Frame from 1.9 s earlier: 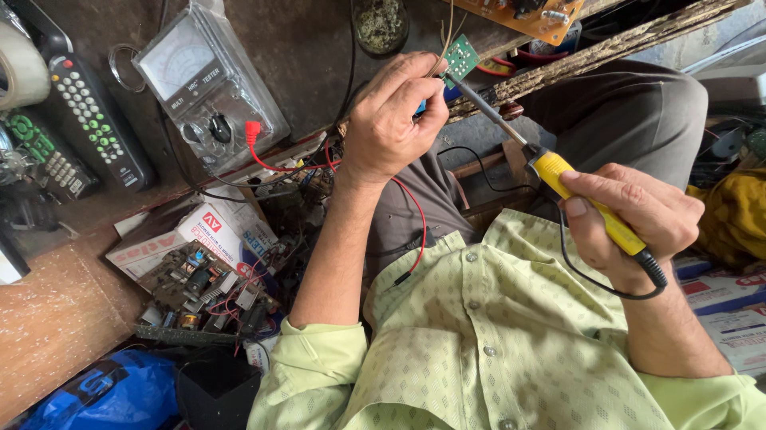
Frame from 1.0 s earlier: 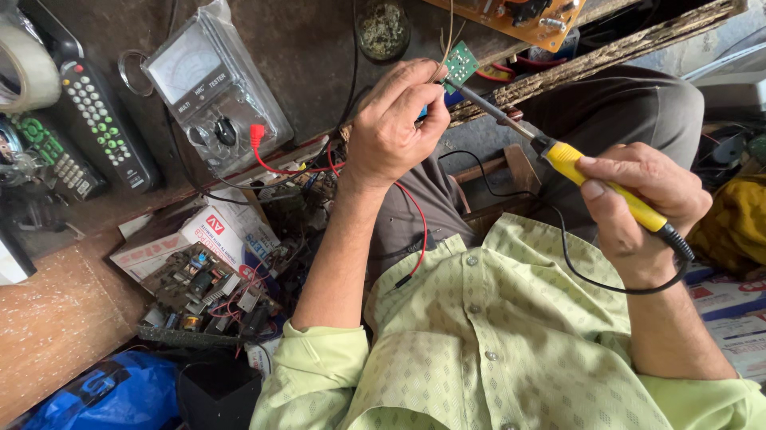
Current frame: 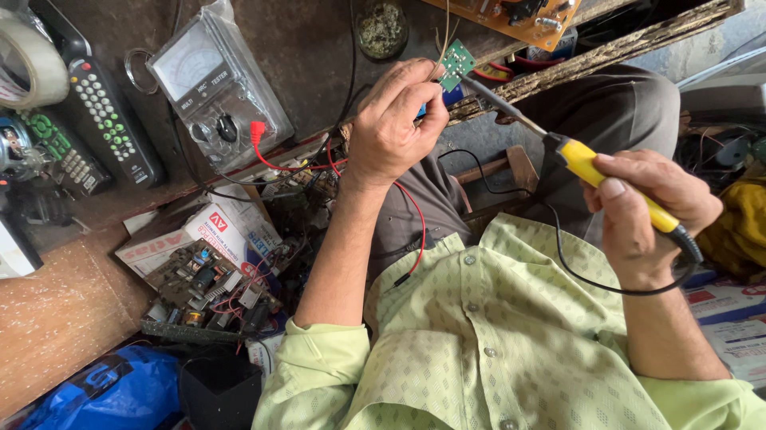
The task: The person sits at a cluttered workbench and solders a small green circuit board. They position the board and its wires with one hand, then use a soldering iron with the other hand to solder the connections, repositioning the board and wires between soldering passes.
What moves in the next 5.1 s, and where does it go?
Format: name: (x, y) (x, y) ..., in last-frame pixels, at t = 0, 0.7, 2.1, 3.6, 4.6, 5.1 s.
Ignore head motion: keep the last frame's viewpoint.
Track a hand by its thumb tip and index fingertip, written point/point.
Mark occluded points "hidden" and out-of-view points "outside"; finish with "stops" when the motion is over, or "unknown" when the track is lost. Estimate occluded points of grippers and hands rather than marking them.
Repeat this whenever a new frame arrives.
yellow soldering iron: (582, 161) (568, 159) (569, 168) (561, 159) (612, 172) (667, 186)
right hand: (612, 178)/(601, 161) (597, 172)/(588, 156) (596, 184)/(592, 167) (591, 179)/(583, 158) (646, 194)/(639, 184) (739, 228)/(710, 194)

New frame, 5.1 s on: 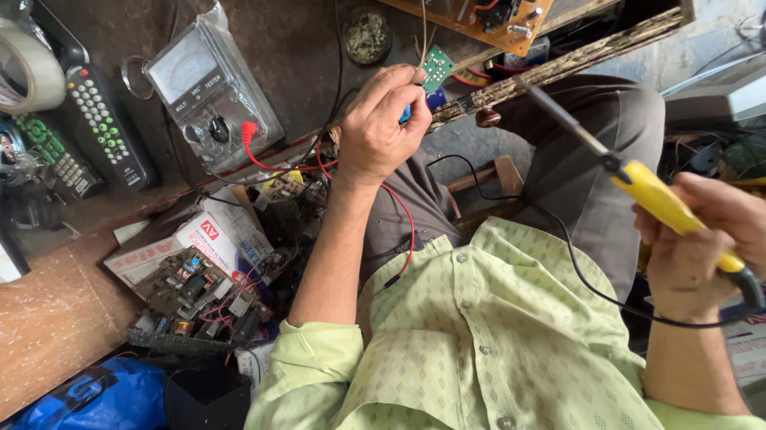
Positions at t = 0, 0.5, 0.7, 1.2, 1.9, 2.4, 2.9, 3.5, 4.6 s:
yellow soldering iron: (640, 184) outside (757, 165) (509, 125) hidden hidden hidden hidden hidden
small green circuit board: (436, 67) (434, 63) (435, 62) (438, 64) (435, 71) (433, 68) (451, 88) (457, 87) (450, 104)
thin beige wire: (425, 35) (423, 28) (425, 26) (428, 24) (423, 29) (424, 27) (431, 43) (427, 53) (407, 44)
left hand: (418, 92)/(415, 90) (418, 84)/(415, 87) (419, 84)/(415, 84) (421, 87)/(418, 87) (419, 93)/(415, 94) (420, 91)/(415, 89) (433, 107)/(429, 102) (429, 127)/(404, 55) (418, 100)/(398, 47)
right hand: (707, 220)/(681, 190) (736, 226)/(756, 205) (728, 186)/(761, 163) (487, 139)/(509, 118) (428, 69)/(435, 66) (507, 164)/(503, 149) (486, 99)/(473, 77) (477, 94)/(471, 76) (467, 112)/(466, 97)

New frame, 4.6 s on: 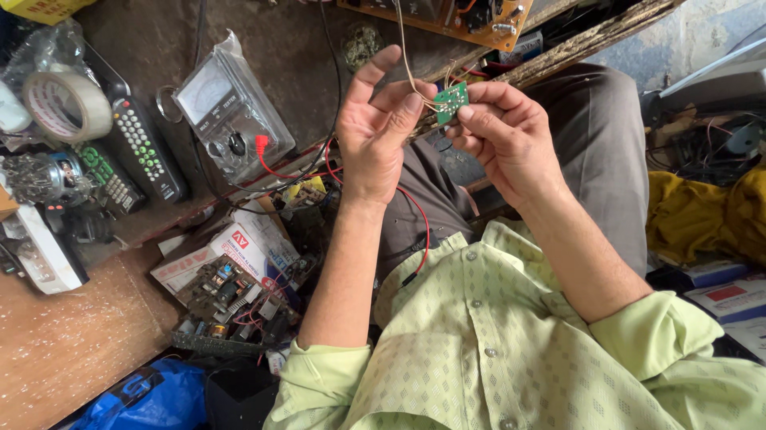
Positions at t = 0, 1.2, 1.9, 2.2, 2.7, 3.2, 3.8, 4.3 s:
small green circuit board: (450, 103) (430, 120) (429, 124) (435, 123) (443, 121) (444, 121) (437, 127) (438, 122)
thin beige wire: (403, 50) (410, 49) (414, 49) (416, 50) (416, 41) (423, 40) (413, 41) (408, 44)
left hand: (417, 101)/(396, 53) (424, 99)/(390, 58) (422, 104)/(425, 84) (432, 109)/(432, 99) (439, 86)/(437, 83) (445, 100)/(441, 87) (437, 90)/(435, 85) (436, 91)/(431, 84)
right hand: (468, 109)/(466, 95) (466, 104)/(490, 84) (469, 106)/(507, 89) (474, 99)/(521, 78) (483, 113)/(540, 111) (467, 109)/(516, 102) (541, 97)/(569, 99) (552, 106)/(578, 106)

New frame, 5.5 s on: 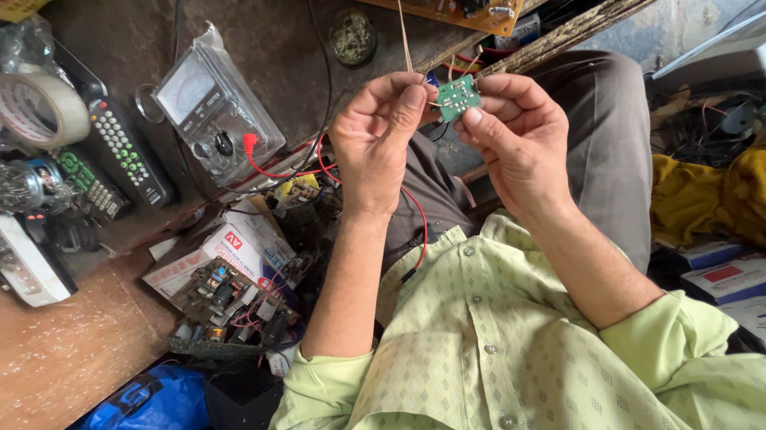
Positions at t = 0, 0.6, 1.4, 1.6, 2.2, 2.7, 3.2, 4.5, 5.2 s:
small green circuit board: (457, 98) (450, 95) (441, 97) stops
left hand: (415, 92)/(420, 79) (416, 96)/(414, 80) (410, 98)/(410, 87) (409, 99)/(409, 89) (408, 100)/(409, 89) (408, 101)/(409, 92) stops
right hand: (476, 114)/(483, 85) (466, 109)/(469, 78) (460, 106)/(457, 76) (462, 106)/(459, 78) (463, 106)/(458, 79) stops

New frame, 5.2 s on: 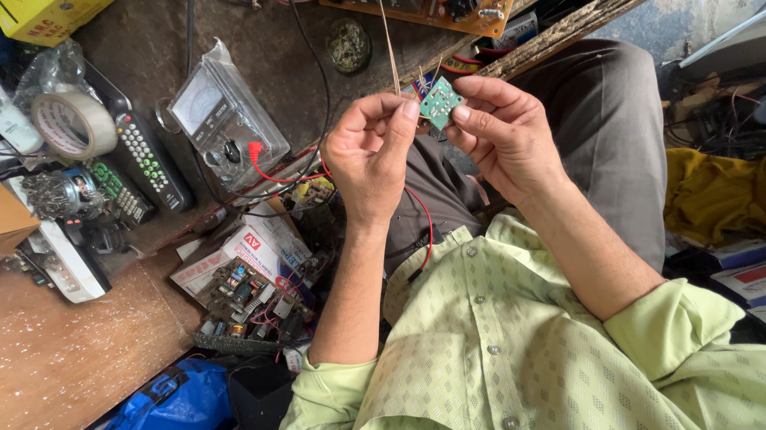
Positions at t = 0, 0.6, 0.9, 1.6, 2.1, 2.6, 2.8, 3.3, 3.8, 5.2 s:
small green circuit board: (439, 103) (439, 102) (438, 102) (437, 106) (436, 91) (419, 79) (417, 80) (417, 81) (416, 84) (423, 88)
thin beige wire: (391, 49) (392, 50) (392, 50) (392, 50) (395, 37) (378, 20) (377, 25) (384, 23) (384, 26) (384, 35)
left hand: (406, 107)/(405, 99) (407, 112)/(404, 104) (406, 112)/(403, 104) (410, 105)/(406, 100) (407, 85)/(399, 81) (403, 95)/(393, 91) (396, 104)/(386, 101) (395, 89)/(387, 87) (394, 98)/(386, 94) (389, 95)/(377, 91)
right hand: (463, 109)/(459, 86) (463, 108)/(460, 85) (462, 107)/(459, 84) (460, 108)/(455, 85) (461, 92)/(455, 67) (445, 79)/(441, 50) (442, 81)/(435, 55) (441, 80)/(435, 53) (440, 82)/(434, 56) (442, 100)/(440, 54)

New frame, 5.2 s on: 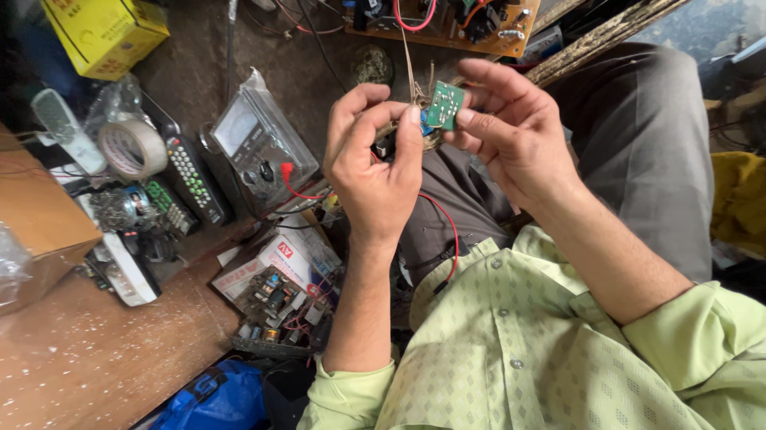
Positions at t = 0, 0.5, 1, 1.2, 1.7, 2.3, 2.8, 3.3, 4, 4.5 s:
small green circuit board: (445, 105) (460, 120) (448, 129) (443, 134) (440, 133) (453, 139) (445, 131) (456, 128) (467, 119) (471, 119)
thin beige wire: (407, 55) (424, 65) (414, 63) (410, 64) (407, 67) (418, 73) (410, 78) (417, 70) (435, 70) (437, 70)
left hand: (411, 115)/(399, 111) (411, 131)/(398, 99) (422, 112)/(400, 75) (420, 112)/(395, 77) (422, 131)/(400, 99) (436, 145)/(427, 124) (434, 134)/(420, 124) (436, 138)/(426, 124) (448, 142)/(437, 125) (434, 123)/(446, 109)
right hand: (465, 115)/(463, 71) (477, 133)/(478, 107) (461, 145)/(468, 110) (471, 138)/(480, 94) (466, 119)/(458, 107) (458, 121)/(444, 120) (466, 149)/(474, 84) (459, 155)/(450, 110) (483, 122)/(474, 134) (489, 116)/(487, 140)

